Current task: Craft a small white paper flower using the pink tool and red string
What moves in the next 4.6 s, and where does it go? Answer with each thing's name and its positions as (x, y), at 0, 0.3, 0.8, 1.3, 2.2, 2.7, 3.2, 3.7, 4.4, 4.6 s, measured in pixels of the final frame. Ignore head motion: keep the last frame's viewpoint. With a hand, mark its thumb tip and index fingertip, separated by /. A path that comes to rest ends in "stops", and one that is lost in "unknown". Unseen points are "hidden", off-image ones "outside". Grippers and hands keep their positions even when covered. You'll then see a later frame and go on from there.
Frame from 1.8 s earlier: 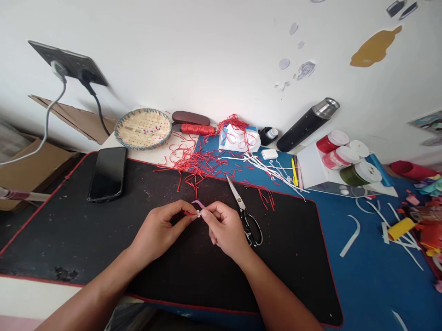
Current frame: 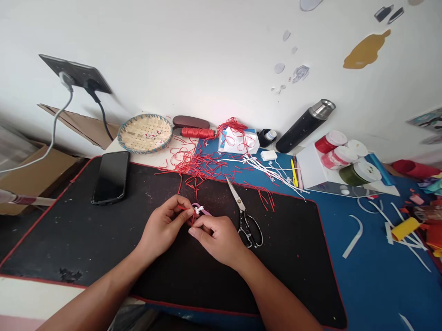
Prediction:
small white paper flower: (198, 210) (197, 207) (203, 211) (203, 213) (207, 216) (204, 218) (204, 218) (205, 213) (206, 213) (209, 212)
short red string: (192, 219) (194, 216) (198, 213) (201, 214) (203, 216) (204, 217) (204, 218) (203, 215) hidden hidden
left hand: (193, 209)/(191, 213) (193, 207)/(190, 210) (197, 215)/(194, 216) (201, 217)/(199, 210) (209, 214)/(206, 219) (208, 215)/(203, 220) (209, 214)/(204, 220) (209, 221)/(206, 221) (208, 220)/(203, 224) (209, 220)/(204, 225)
right hand: (190, 229)/(192, 236) (193, 227)/(194, 234) (202, 217)/(203, 222) (206, 212)/(205, 217) (210, 214)/(208, 218) (207, 214)/(205, 219) (208, 214)/(206, 221) (208, 215)/(206, 222) (205, 216)/(205, 215) (205, 214)/(206, 217)

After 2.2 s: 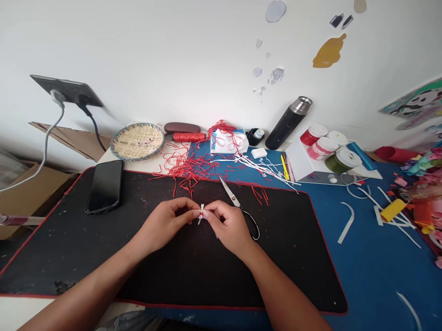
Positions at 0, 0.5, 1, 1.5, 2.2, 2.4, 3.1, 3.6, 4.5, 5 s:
short red string: (198, 214) (199, 215) (199, 216) (198, 212) hidden hidden hidden hidden hidden (202, 222)
left hand: (203, 211)/(201, 216) (202, 211)/(198, 218) (203, 210)/(199, 218) (203, 217)/(201, 218) (203, 217)/(199, 222) (204, 217)/(200, 223) (204, 217)/(201, 224) (203, 219)/(201, 225) (203, 220)/(200, 230) (204, 221)/(200, 236)

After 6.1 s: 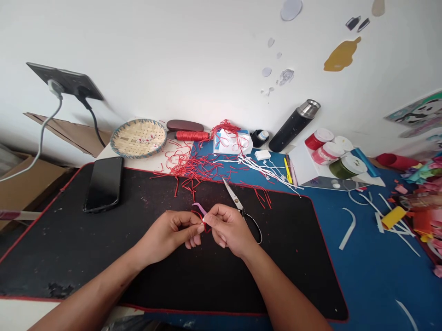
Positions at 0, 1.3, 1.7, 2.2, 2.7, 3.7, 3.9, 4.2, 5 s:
pink curved tool: (202, 209) (200, 207) (206, 220) (201, 208) hidden hidden hidden hidden hidden
small white paper flower: hidden (205, 212) (201, 219) (201, 219) (201, 221) stops
short red string: (206, 227) (206, 220) (203, 216) hidden hidden (202, 218) (201, 220) (201, 221) (203, 226)
left hand: (208, 227)/(201, 241) (209, 218)/(204, 230) (201, 217)/(204, 212) (204, 215)/(204, 218) (206, 221)/(209, 209) (204, 216)/(208, 210) (203, 215)/(206, 211) (204, 217)/(209, 209) (205, 216)/(207, 212)

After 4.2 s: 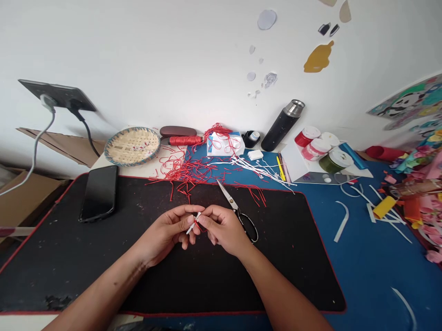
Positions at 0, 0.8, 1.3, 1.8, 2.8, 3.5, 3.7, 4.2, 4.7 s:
pink curved tool: hidden hidden hidden hidden hidden (200, 217) (197, 210) (196, 208) (196, 206)
left hand: (198, 218)/(203, 211) (198, 218)/(201, 214) (197, 217)/(201, 213) (197, 215)/(201, 212) (198, 216)/(200, 213) (200, 217)/(204, 216) (199, 217)/(198, 227) (201, 222)/(199, 220) (194, 209)/(190, 214)

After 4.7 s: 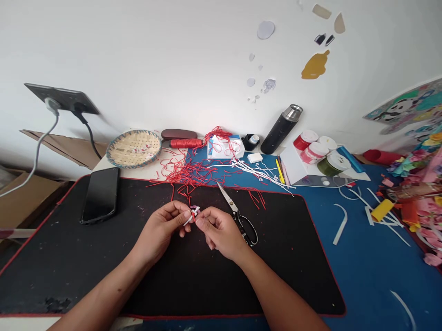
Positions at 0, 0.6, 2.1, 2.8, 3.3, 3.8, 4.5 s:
pink curved tool: (197, 208) (198, 210) (195, 210) (196, 213) (196, 215) (197, 216) (203, 225)
small white paper flower: (192, 216) (192, 217) (195, 229) (195, 227) (189, 223) (188, 226) (198, 220)
short red string: (193, 218) (193, 221) (195, 228) (192, 242) (190, 236) (190, 234) (198, 228)
left hand: (194, 211)/(191, 216) (197, 210)/(193, 211) (194, 219)/(192, 220) (197, 222)/(195, 220) (194, 221)/(192, 218) (190, 215)/(187, 211) (192, 226)/(198, 224)
right hand: (196, 218)/(198, 224) (193, 222)/(193, 234) (197, 218)/(192, 218) (195, 220)/(194, 226) (196, 220)/(198, 230) (194, 223)/(199, 231) (200, 216)/(204, 225)

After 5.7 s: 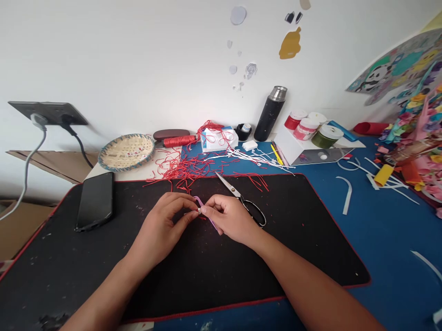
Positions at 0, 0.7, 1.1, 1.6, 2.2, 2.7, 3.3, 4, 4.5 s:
pink curved tool: (204, 209) (204, 208) (202, 205) (201, 201) (202, 200) (202, 200) (204, 203) (203, 202) (205, 208)
left hand: (199, 211)/(200, 212) (197, 212)/(198, 217) (198, 213)/(197, 218) (195, 208)/(193, 214) (191, 206)/(190, 212) (189, 206)/(188, 210) (196, 208)/(195, 212) (201, 209)/(199, 219) (201, 208)/(199, 216)
right hand: (200, 208)/(205, 216) (201, 207)/(205, 216) (200, 205)/(205, 217) (196, 216)/(201, 221) (198, 218)/(202, 227) (196, 219)/(200, 227) (201, 205)/(205, 216) (201, 210)/(202, 221) (202, 203)/(204, 213)

